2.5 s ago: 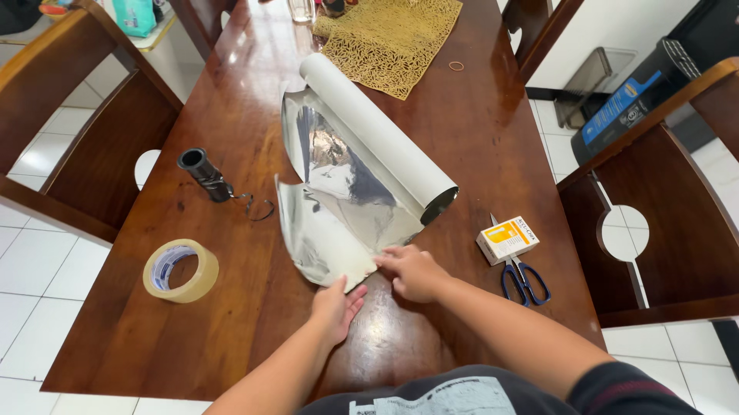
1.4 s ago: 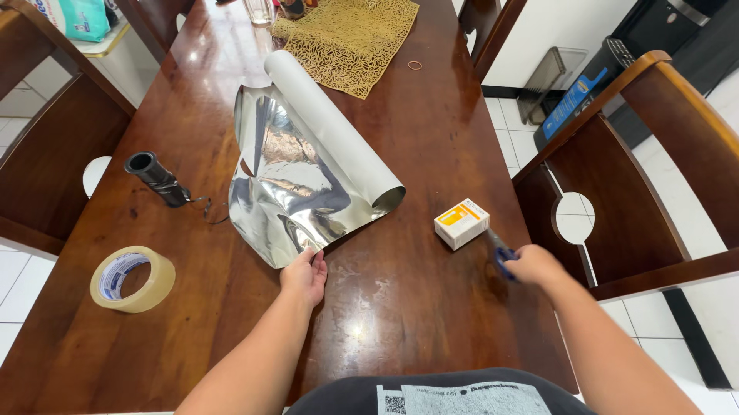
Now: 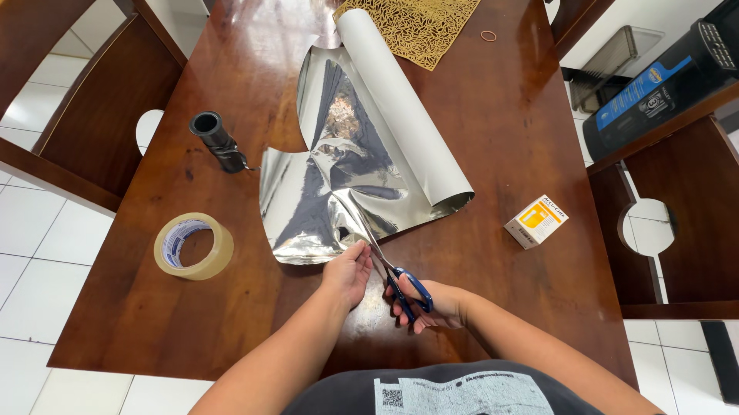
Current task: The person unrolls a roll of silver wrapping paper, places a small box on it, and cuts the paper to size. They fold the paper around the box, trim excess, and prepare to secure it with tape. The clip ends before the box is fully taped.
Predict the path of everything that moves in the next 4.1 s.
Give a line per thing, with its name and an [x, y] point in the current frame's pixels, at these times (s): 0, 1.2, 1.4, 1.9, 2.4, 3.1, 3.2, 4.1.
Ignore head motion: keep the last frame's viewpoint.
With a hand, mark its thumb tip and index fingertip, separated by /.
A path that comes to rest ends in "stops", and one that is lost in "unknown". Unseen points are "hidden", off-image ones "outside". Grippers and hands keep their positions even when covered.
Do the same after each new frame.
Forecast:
blue-handled scissors: [393, 274] [394, 272] [393, 272] [393, 273] [393, 274] [389, 265] [384, 259] [381, 255]
left hand: [360, 243]/[361, 243] [361, 241]/[362, 241] [362, 240]/[364, 241] [362, 241]/[363, 241] [363, 242]/[363, 242] [341, 241]/[345, 245] stops
right hand: [402, 274]/[389, 296] [398, 267]/[396, 292] [397, 268]/[398, 293] [395, 270]/[400, 292] [392, 271]/[400, 291] [391, 254]/[388, 288] [387, 244]/[384, 279] [379, 236]/[382, 272]

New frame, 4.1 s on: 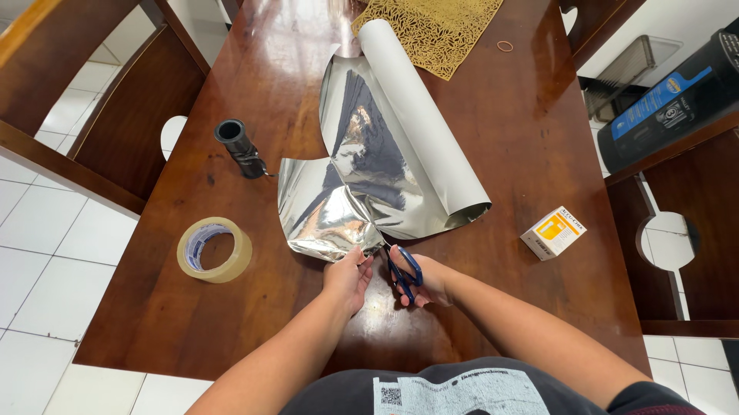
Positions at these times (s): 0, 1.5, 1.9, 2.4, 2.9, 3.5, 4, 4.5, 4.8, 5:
blue-handled scissors: [396, 263] [393, 264] [391, 265] [387, 248] [385, 244] [392, 248] [383, 236] [379, 232] stops
silver and white paper sheet: [323, 210] [319, 204] [318, 205] [318, 206] [317, 208] [332, 227] [325, 226] stops
left hand: [359, 248]/[361, 250] [354, 244]/[357, 245] [351, 243]/[355, 245] [357, 249]/[361, 252] [357, 248]/[360, 252] [352, 218]/[334, 178] [343, 253]/[317, 194] stops
right hand: [394, 243]/[396, 280] [384, 250]/[393, 273] [383, 249]/[391, 272] [381, 230]/[383, 263] [377, 233]/[386, 257] [381, 237]/[388, 258] [372, 228]/[380, 255] [371, 226]/[375, 251] [370, 227]/[375, 245] [367, 224]/[373, 243]

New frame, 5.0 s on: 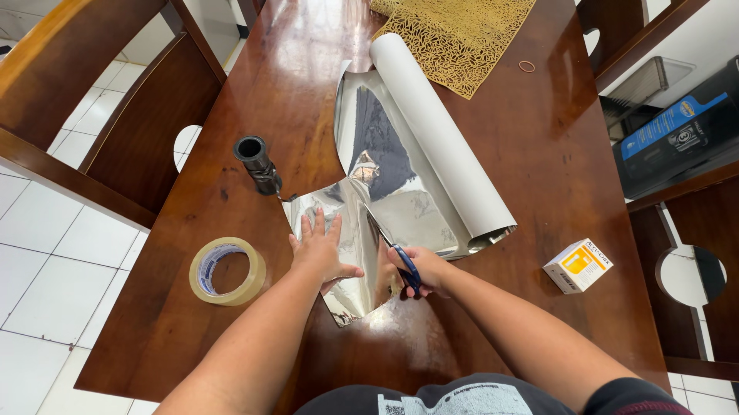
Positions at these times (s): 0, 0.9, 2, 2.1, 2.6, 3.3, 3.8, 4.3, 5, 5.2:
blue-handled scissors: [398, 254] [394, 245] [381, 229] [381, 229] [385, 230] [377, 218] [377, 217] [376, 215] [381, 213] [385, 219]
right hand: [389, 250]/[393, 269] [381, 242]/[388, 261] [370, 215]/[372, 251] [370, 216]/[375, 255] [374, 220]/[379, 243] [367, 215]/[374, 234] [365, 216]/[376, 236] [364, 215]/[377, 233] [373, 210]/[384, 234] [377, 211]/[391, 238]

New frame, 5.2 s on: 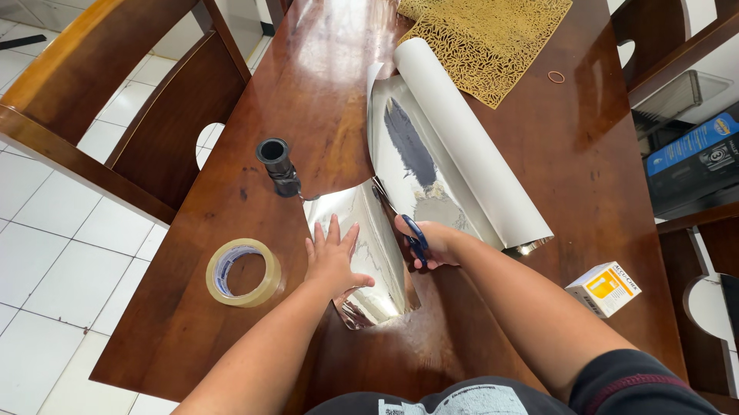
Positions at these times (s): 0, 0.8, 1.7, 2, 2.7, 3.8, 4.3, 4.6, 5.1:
blue-handled scissors: [404, 227] [401, 218] [483, 209] stops
small white and orange box: [604, 289] [604, 289] [604, 289] [604, 289] [604, 289] [588, 295] [483, 292] stops
silver and white paper sheet: [363, 254] [363, 254] [398, 258] [439, 265] [468, 290] [459, 297] stops
left hand: [371, 287]/[355, 225] [371, 287]/[354, 225] [370, 245]/[364, 230] [393, 255]/[396, 244] [415, 284]/[402, 261] [437, 324]/[448, 292] [436, 324]/[447, 292] [424, 300]/[422, 264] [418, 273]/[414, 275]
right hand: [397, 218]/[409, 245] [390, 218]/[397, 238] [449, 240]/[449, 237] [474, 272]/[480, 274] [497, 339]/[486, 316] [570, 318]/[603, 265] [484, 322]/[480, 259] [480, 325]/[474, 261] [484, 328]/[473, 262]

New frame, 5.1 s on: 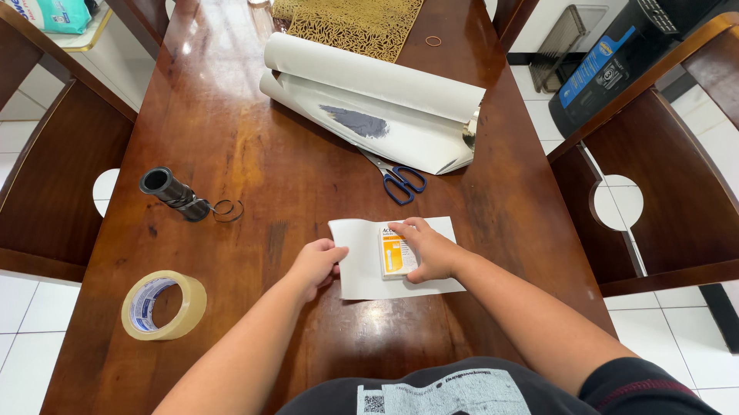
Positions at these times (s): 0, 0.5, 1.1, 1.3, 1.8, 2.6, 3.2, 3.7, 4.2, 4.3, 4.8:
silver and white paper sheet: [391, 259] [409, 257] [414, 257] [405, 253] [397, 253] [397, 252] [397, 245] [396, 245] [399, 256] [405, 258] [405, 257]
left hand: [345, 249]/[344, 253] [391, 272]/[394, 251] [391, 273]/[399, 252] [392, 273]/[402, 251] [391, 274]/[396, 245] [390, 274]/[402, 248] [390, 279]/[402, 251] [391, 277]/[402, 250] [386, 273]/[387, 235] [380, 265]/[374, 228] [365, 237]/[352, 216]
right hand: [413, 280]/[391, 224] [405, 281]/[403, 215] [435, 253]/[438, 251] [423, 250]/[417, 237] [406, 265]/[409, 228] [409, 259]/[406, 227] [407, 282]/[404, 230] [404, 281]/[405, 228] [420, 273]/[426, 229] [428, 256]/[430, 228] [438, 247]/[454, 221]

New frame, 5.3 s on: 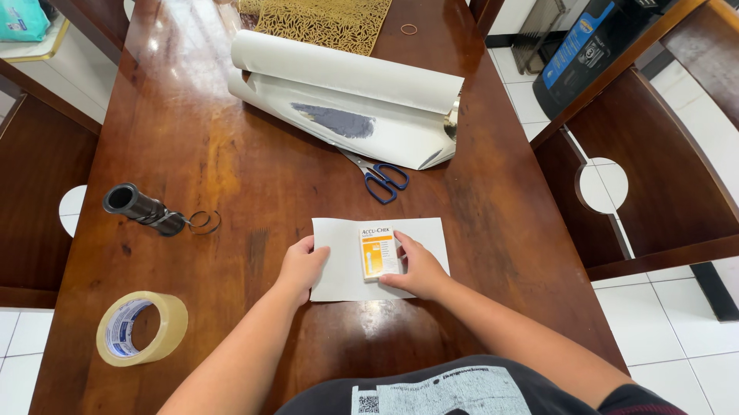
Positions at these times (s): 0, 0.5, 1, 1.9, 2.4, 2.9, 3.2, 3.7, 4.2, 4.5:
blue-handled scissors: [376, 174] [376, 174] [376, 174] [376, 174] [376, 174] [376, 174] [376, 174] [375, 171] [407, 197] [493, 244]
small white and orange box: [380, 252] [367, 255] [376, 253] [372, 254] [368, 253] [382, 253] [373, 249] [360, 244] stops
silver and white paper sheet: [375, 261] [396, 259] [396, 259] [381, 256] [375, 255] [390, 253] [380, 255] stops
left hand: [327, 249]/[333, 241] [344, 251]/[351, 238] [365, 268]/[367, 239] [370, 267]/[370, 237] [372, 268]/[369, 234] [376, 270]/[373, 232] [395, 278]/[411, 243] [396, 295]/[414, 260] [397, 296]/[414, 261] [424, 259]/[440, 250]
right hand: [383, 281]/[396, 232] [373, 292]/[376, 223] [377, 289]/[381, 222] [387, 242]/[384, 241] [381, 243]/[381, 244] [402, 243]/[404, 243] [435, 250]/[438, 243] [395, 196]/[395, 181] [421, 220]/[427, 216] [487, 266]/[487, 259]

